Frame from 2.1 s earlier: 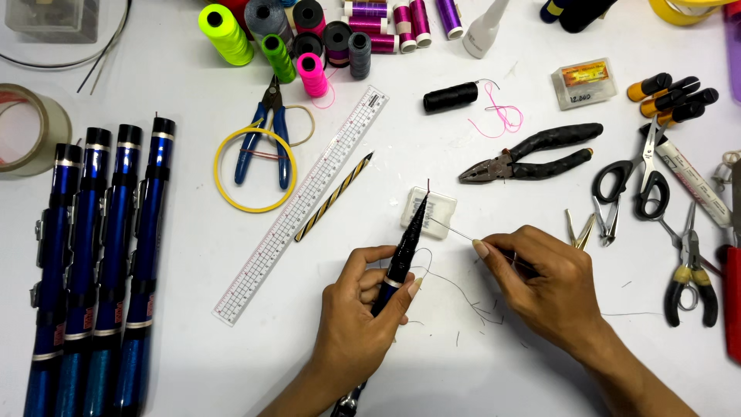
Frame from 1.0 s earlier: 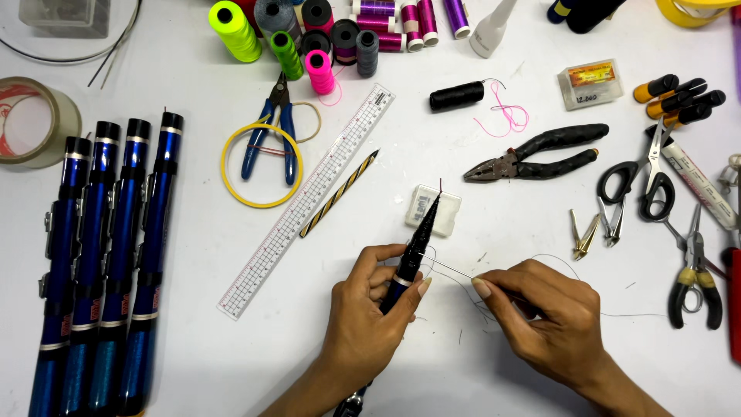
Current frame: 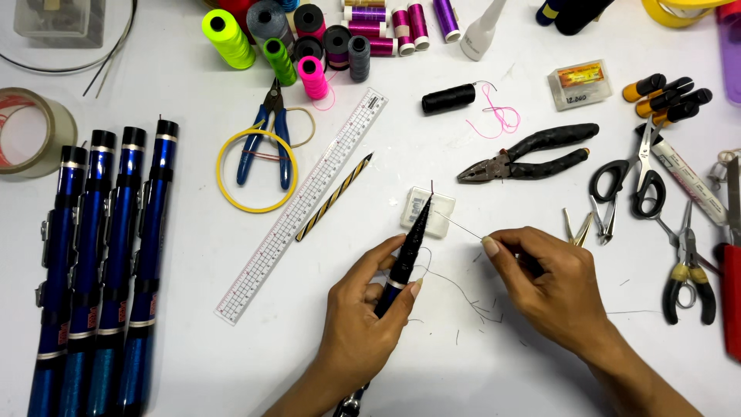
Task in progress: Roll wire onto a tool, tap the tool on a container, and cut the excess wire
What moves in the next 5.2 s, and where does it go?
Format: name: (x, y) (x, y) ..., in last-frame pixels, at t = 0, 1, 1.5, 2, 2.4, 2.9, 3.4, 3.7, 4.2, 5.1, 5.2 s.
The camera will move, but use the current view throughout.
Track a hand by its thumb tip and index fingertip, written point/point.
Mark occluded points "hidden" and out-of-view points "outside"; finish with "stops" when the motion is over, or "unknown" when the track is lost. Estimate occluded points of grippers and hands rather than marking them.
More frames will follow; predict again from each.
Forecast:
dark telescopic fishing rod with exposed tapered tip: (390, 293) (392, 293) (393, 293) (401, 300) (408, 306) (407, 309) (389, 297) stops
long thin metal needle tool: (480, 239) (472, 270) (468, 267) (475, 223) (466, 226) (474, 225) (485, 242) (471, 241) (469, 240) (469, 263) (469, 263)
left hand: (415, 288)/(405, 238) (419, 287)/(407, 240) (418, 288)/(406, 240) (427, 294)/(416, 244) (435, 304)/(426, 251) (435, 305)/(428, 244) (411, 289)/(407, 236) (409, 288)/(404, 237) (410, 289)/(406, 237) stops
right hand: (490, 246)/(489, 246) (484, 276)/(480, 280) (480, 274)/(478, 275) (474, 244)/(463, 245) (446, 246)/(433, 251) (459, 243)/(442, 235) (494, 250)/(493, 250) (480, 249)/(484, 250) (479, 245)/(483, 246) (480, 270)/(481, 271) (478, 269)/(480, 270)

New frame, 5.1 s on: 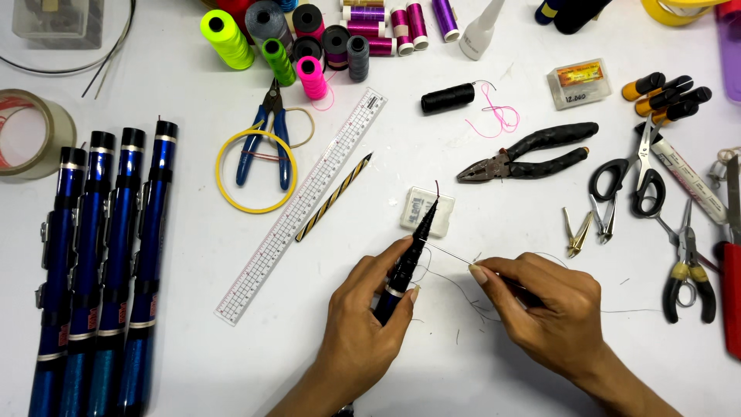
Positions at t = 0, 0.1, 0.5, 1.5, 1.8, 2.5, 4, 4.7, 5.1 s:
dark telescopic fishing rod with exposed tapered tip: (390, 299) (390, 299) (391, 299) (409, 318) (408, 320) (384, 304) (385, 304) (386, 306) (397, 316)
long thin metal needle tool: (469, 263) (468, 263) (474, 263) (473, 227) (476, 225) (479, 238) (475, 264) (484, 256) (486, 233)
left hand: (411, 291)/(410, 238) (412, 291)/(409, 238) (411, 294)/(409, 239) (434, 314)/(442, 251) (433, 314)/(441, 251) (401, 298)/(408, 232) (400, 298)/(409, 234) (401, 300)/(408, 235) (416, 311)/(429, 245)
right hand: (479, 270)/(480, 271) (478, 269)/(479, 270) (485, 270)/(486, 272) (458, 251)/(450, 257) (457, 242)/(464, 254) (486, 246)/(488, 245) (487, 267)/(485, 274) (494, 264)/(491, 262) (480, 252)/(474, 244)

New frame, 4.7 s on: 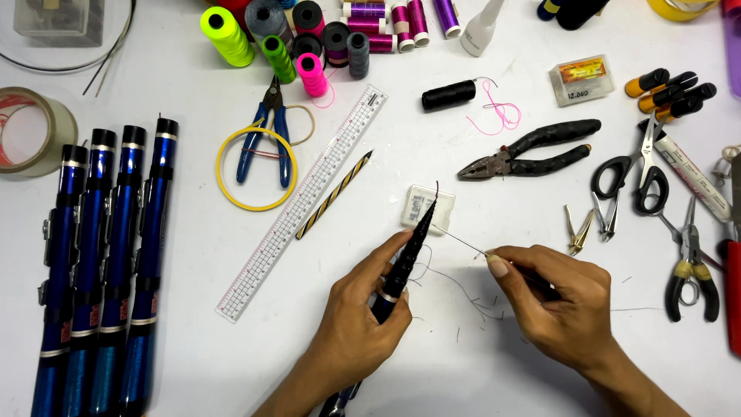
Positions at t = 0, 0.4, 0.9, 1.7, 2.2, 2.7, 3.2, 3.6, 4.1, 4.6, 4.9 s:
dark telescopic fishing rod with exposed tapered tip: (386, 303) (397, 314) (406, 322) (378, 305) (377, 304) (378, 305) (380, 306) (381, 308) (382, 308) (374, 314) (374, 313)
long thin metal needle tool: (484, 254) (486, 230) (482, 228) (515, 212) (470, 233) (469, 235) (482, 257) (471, 256) (483, 250) (475, 237) (473, 233)
left hand: (401, 298)/(408, 232) (416, 309)/(429, 243) (424, 318)/(441, 252) (395, 299)/(407, 224) (394, 297)/(406, 223) (394, 299)/(408, 225) (401, 297)/(409, 226) (399, 302)/(412, 229) (401, 302)/(414, 227) (394, 311)/(411, 224) (394, 310)/(410, 225)
right hand: (494, 262)/(491, 260) (481, 250)/(474, 242) (464, 248)/(467, 261) (522, 220)/(514, 227) (478, 241)/(479, 240) (476, 240)/(478, 238) (490, 264)/(490, 262) (480, 262)/(478, 260) (493, 257)/(492, 256) (482, 243)/(484, 243) (481, 240)/(483, 239)

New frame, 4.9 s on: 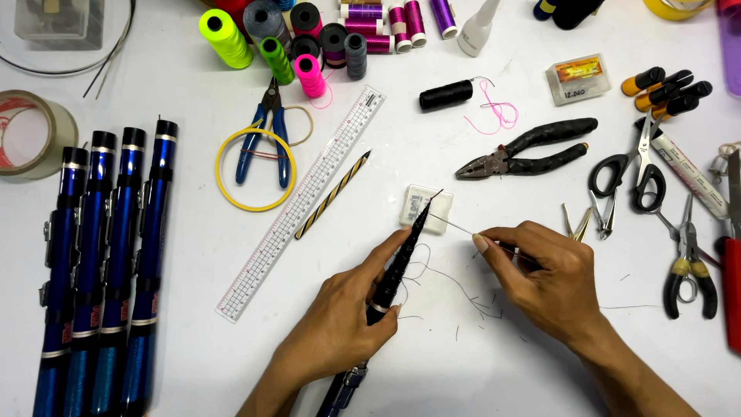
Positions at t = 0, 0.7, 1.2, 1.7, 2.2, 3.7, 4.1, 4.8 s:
dark telescopic fishing rod with exposed tapered tip: (374, 314) (377, 316) (379, 318) (379, 318) (393, 330) (364, 325) stops
long thin metal needle tool: (472, 234) (491, 251) (473, 254) (482, 250) (480, 224) (471, 232) (467, 231) (477, 242)
left hand: (394, 310)/(410, 226) (395, 313)/(411, 231) (397, 314)/(412, 233) (397, 315)/(412, 234) (411, 334)/(436, 250) (379, 326)/(402, 228) stops
right hand: (480, 241)/(482, 239) (498, 256)/(498, 255) (480, 260)/(482, 259) (488, 257)/(489, 255) (466, 245)/(457, 241) (479, 237)/(483, 241) (475, 236)/(477, 238) (484, 246)/(485, 251)

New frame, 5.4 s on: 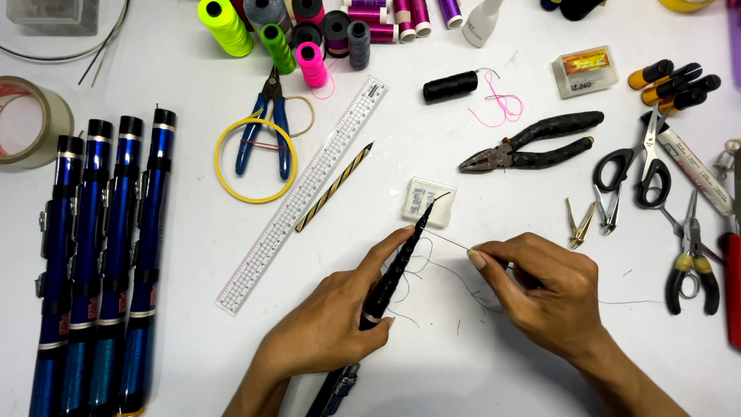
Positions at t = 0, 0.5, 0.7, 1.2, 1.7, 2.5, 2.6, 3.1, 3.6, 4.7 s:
dark telescopic fishing rod with exposed tapered tip: (368, 324) (369, 322) (368, 322) (367, 321) (367, 321) (370, 323) (373, 327) (395, 345) (396, 348) (389, 340)
long thin metal needle tool: (468, 249) (468, 247) (483, 241) (474, 229) (483, 244) (492, 239) (500, 233) (494, 229) (502, 231) (544, 199)
left hand: (383, 325)/(411, 226) (384, 324)/(412, 225) (383, 323)/(410, 224) (382, 323)/(409, 225) (381, 323)/(409, 224) (385, 325)/(414, 225) (391, 330)/(420, 230) (413, 353)/(454, 256) (415, 357)/(455, 260) (414, 348)/(435, 231)
right hand: (474, 254)/(476, 255) (476, 253)/(478, 256) (490, 246)/(489, 249) (479, 234)/(482, 234) (490, 248)/(493, 251) (506, 246)/(500, 247) (506, 243)/(502, 245) (472, 247)/(462, 255) (475, 250)/(467, 257) (533, 202)/(538, 220)

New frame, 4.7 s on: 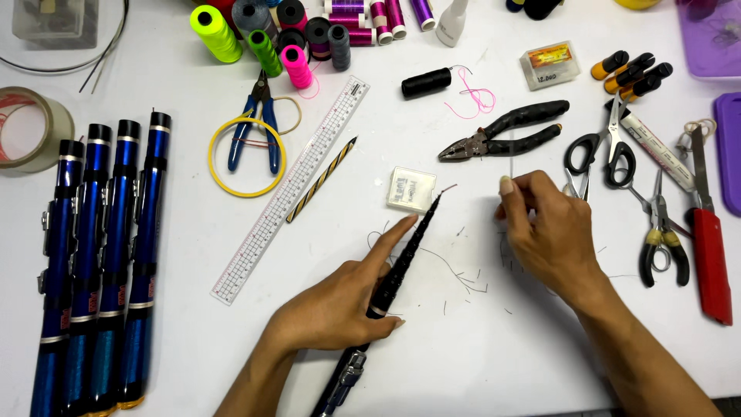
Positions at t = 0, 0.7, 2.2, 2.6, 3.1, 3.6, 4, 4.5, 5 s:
dark telescopic fishing rod with exposed tapered tip: (374, 315) (399, 296) (413, 298) (413, 297) (414, 299) (416, 301) (418, 307) stops
long thin metal needle tool: (511, 176) (487, 183) stops
left hand: (398, 322)/(414, 213) (433, 309)/(401, 210) (444, 307)/(415, 217) (445, 308)/(417, 218) (445, 309)/(418, 217) (446, 310)/(422, 216) (446, 315)/(425, 222) stops
right hand: (505, 184)/(512, 202) (443, 230)/(432, 228) (434, 255)/(415, 256) (436, 248)/(417, 248) (438, 244)/(421, 245) (446, 242)/(419, 242) (456, 227)/(427, 230) (447, 236)/(436, 243) (441, 246)/(440, 249)

